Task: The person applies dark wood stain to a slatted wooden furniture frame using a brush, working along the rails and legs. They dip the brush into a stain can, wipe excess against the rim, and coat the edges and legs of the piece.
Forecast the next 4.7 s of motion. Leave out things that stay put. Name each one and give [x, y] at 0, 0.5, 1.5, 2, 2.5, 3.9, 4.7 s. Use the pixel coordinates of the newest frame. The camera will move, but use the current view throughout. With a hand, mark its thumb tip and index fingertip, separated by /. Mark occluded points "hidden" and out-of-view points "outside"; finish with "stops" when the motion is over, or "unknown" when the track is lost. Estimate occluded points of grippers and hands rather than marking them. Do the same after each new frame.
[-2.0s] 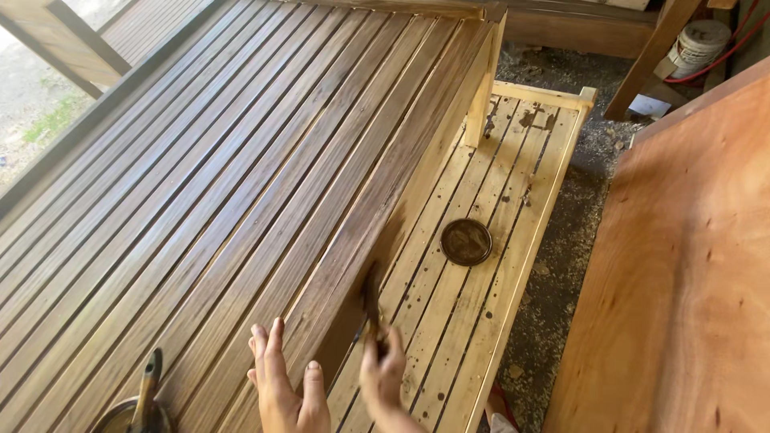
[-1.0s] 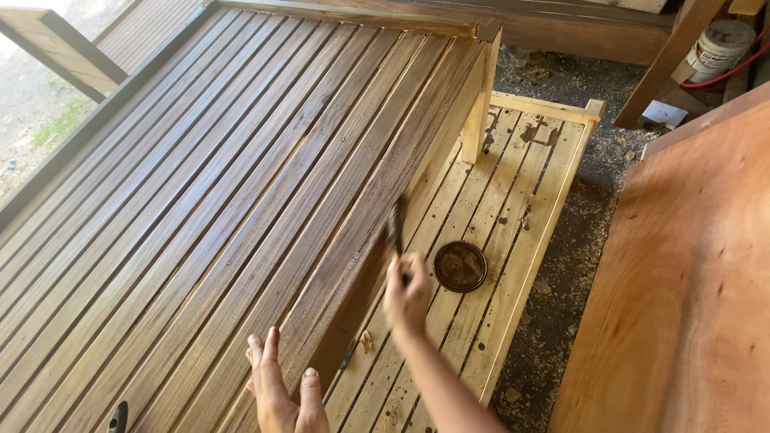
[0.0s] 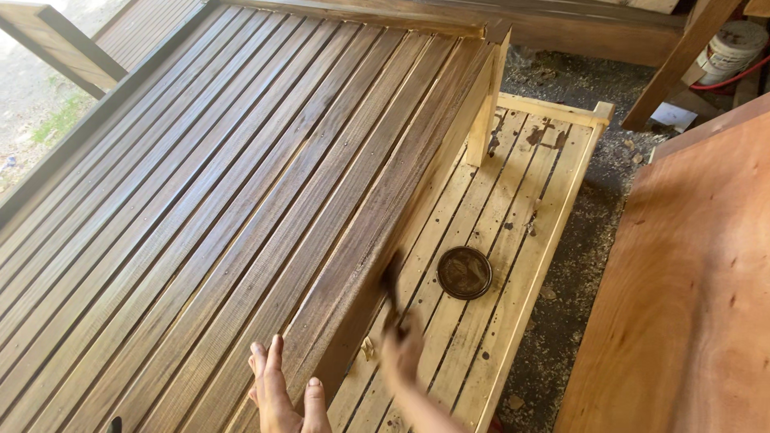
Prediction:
paintbrush with yellow handle: [393, 295] [385, 319] [402, 325] [396, 358] outside [400, 300] [378, 334]
left hand: [310, 378]/[271, 341] [308, 385]/[271, 348] [319, 395]/[279, 360] [334, 402]/[293, 364] outside/[261, 397] outside/[265, 401] [320, 409]/[285, 371]
right hand: [389, 301]/[388, 303] [382, 331]/[381, 331] [418, 334]/[408, 332] [413, 364]/[402, 366] outside [397, 311]/[396, 311] [377, 347]/[377, 339]

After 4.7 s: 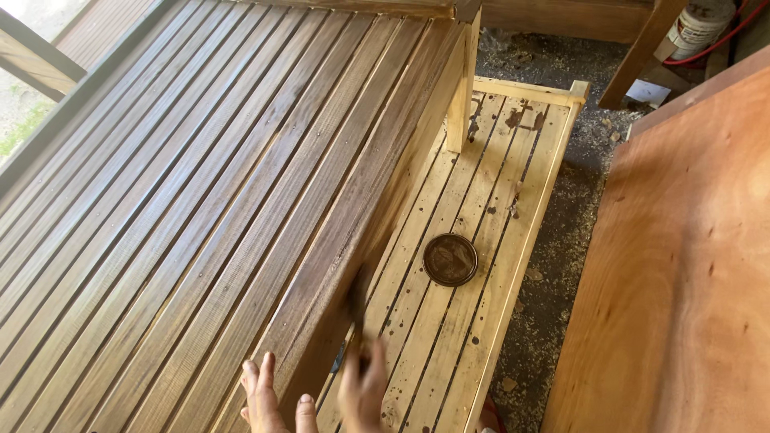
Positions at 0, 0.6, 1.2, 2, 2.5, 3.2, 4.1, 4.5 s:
paintbrush with yellow handle: [357, 315] [413, 179] [411, 177] [359, 317] [391, 246] [420, 247] [406, 232] [417, 191]
left hand: [302, 395]/[263, 360] [305, 357]/[263, 324] [306, 350]/[263, 314] [311, 338]/[270, 303] [333, 313]/[292, 277] [351, 288]/[310, 255] [363, 271]/[321, 242] [356, 267]/[314, 238]
right hand: [357, 328]/[356, 320] [407, 190]/[407, 195] [405, 185]/[407, 195] [360, 329]/[359, 331] [387, 247]/[393, 248] [439, 253]/[435, 258] [411, 238]/[405, 237] [418, 209]/[427, 206]

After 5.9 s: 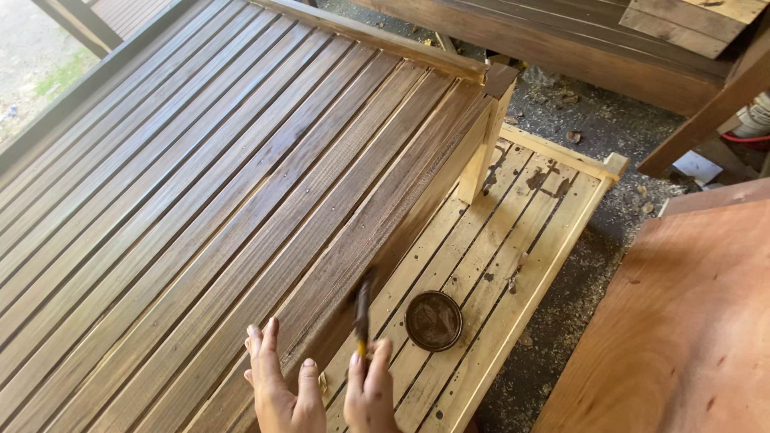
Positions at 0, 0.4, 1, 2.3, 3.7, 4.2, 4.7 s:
paintbrush with yellow handle: [362, 324] [410, 240] [421, 224] [411, 273] [448, 178] [427, 227] [399, 284]
left hand: [305, 362]/[267, 323] [288, 369]/[247, 329] [296, 348]/[255, 309] [409, 236]/[364, 197] [322, 347]/[267, 313] [327, 349]/[288, 307] [341, 331]/[311, 284]
right hand: [363, 334]/[365, 333] [397, 264]/[397, 273] [419, 248]/[422, 250] [435, 290]/[433, 282] [438, 201]/[436, 210] [423, 237]/[434, 240] [398, 295]/[392, 303]

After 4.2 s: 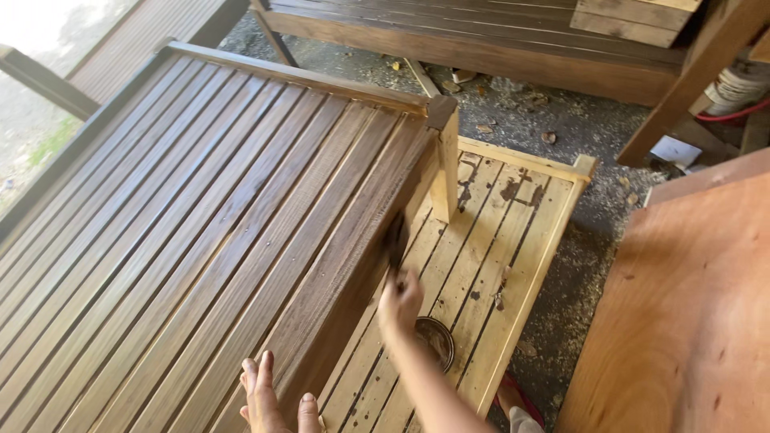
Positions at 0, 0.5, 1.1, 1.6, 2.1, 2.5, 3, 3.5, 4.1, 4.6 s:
paintbrush with yellow handle: [396, 255] [373, 317] [396, 285] [404, 273] [395, 286] [371, 327] [378, 306] [384, 287] [412, 247] [422, 228]
left hand: [305, 395]/[261, 357] [318, 374]/[283, 330] [325, 366]/[292, 321] [322, 367]/[291, 324] [319, 373]/[285, 330] [318, 374]/[281, 330] [313, 380]/[274, 339] [340, 363]/[305, 323] [356, 346]/[316, 311] [357, 345]/[316, 314]
right hand: [391, 266]/[406, 266] [372, 328]/[368, 337] [396, 291]/[392, 294] [403, 294]/[398, 292] [386, 308]/[383, 308] [365, 343]/[364, 343] [372, 318]/[374, 318] [381, 302]/[379, 304] [407, 271]/[405, 265] [424, 247]/[417, 243]

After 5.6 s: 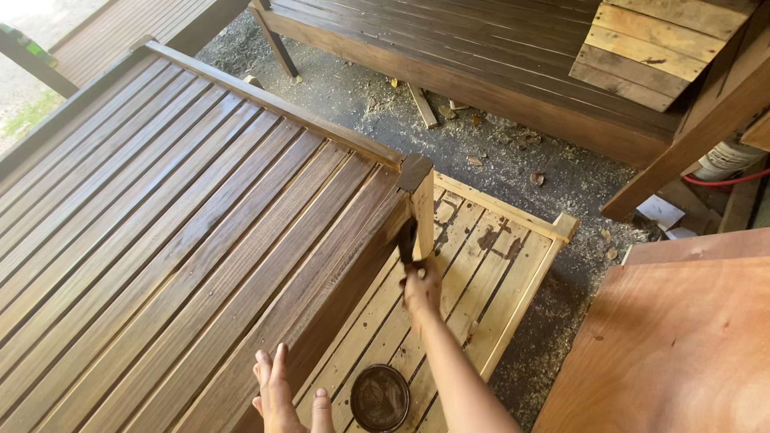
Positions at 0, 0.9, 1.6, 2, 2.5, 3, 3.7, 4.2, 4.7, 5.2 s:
paintbrush with yellow handle: [407, 253] [400, 248] [358, 285] [245, 406] outside [220, 427] outside outside outside outside
left hand: [317, 391]/[276, 351] [340, 373]/[293, 335] [285, 395]/[230, 369] outside outside outside outside outside outside outside
right hand: [406, 269]/[405, 268] [404, 257]/[403, 260] [361, 304]/[365, 308] [269, 416]/[280, 417] outside [228, 428]/outside outside outside outside outside

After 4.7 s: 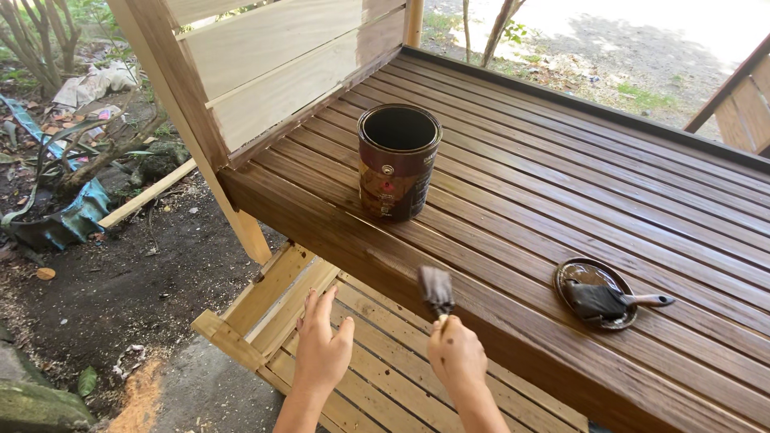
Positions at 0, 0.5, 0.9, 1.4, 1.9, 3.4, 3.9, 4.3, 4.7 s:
paintbrush with yellow handle: [440, 304] [367, 265] [439, 314] [277, 207] [376, 263] [426, 128] [418, 179] [420, 140] [402, 145]
left hand: [348, 319]/[331, 289] [338, 286]/[326, 260] [315, 259]/[303, 233] [256, 244]/[238, 214] [276, 230]/[269, 206] [321, 191]/[318, 164] [332, 189]/[328, 159] [343, 186]/[341, 158] [341, 191]/[338, 161]
right hand: [435, 323]/[442, 332] [372, 297]/[379, 300] [439, 333]/[450, 335] [283, 229]/[286, 234] [377, 273]/[387, 286] [443, 140]/[453, 145] [421, 180]/[422, 178] [426, 150]/[438, 146] [410, 157]/[419, 144]

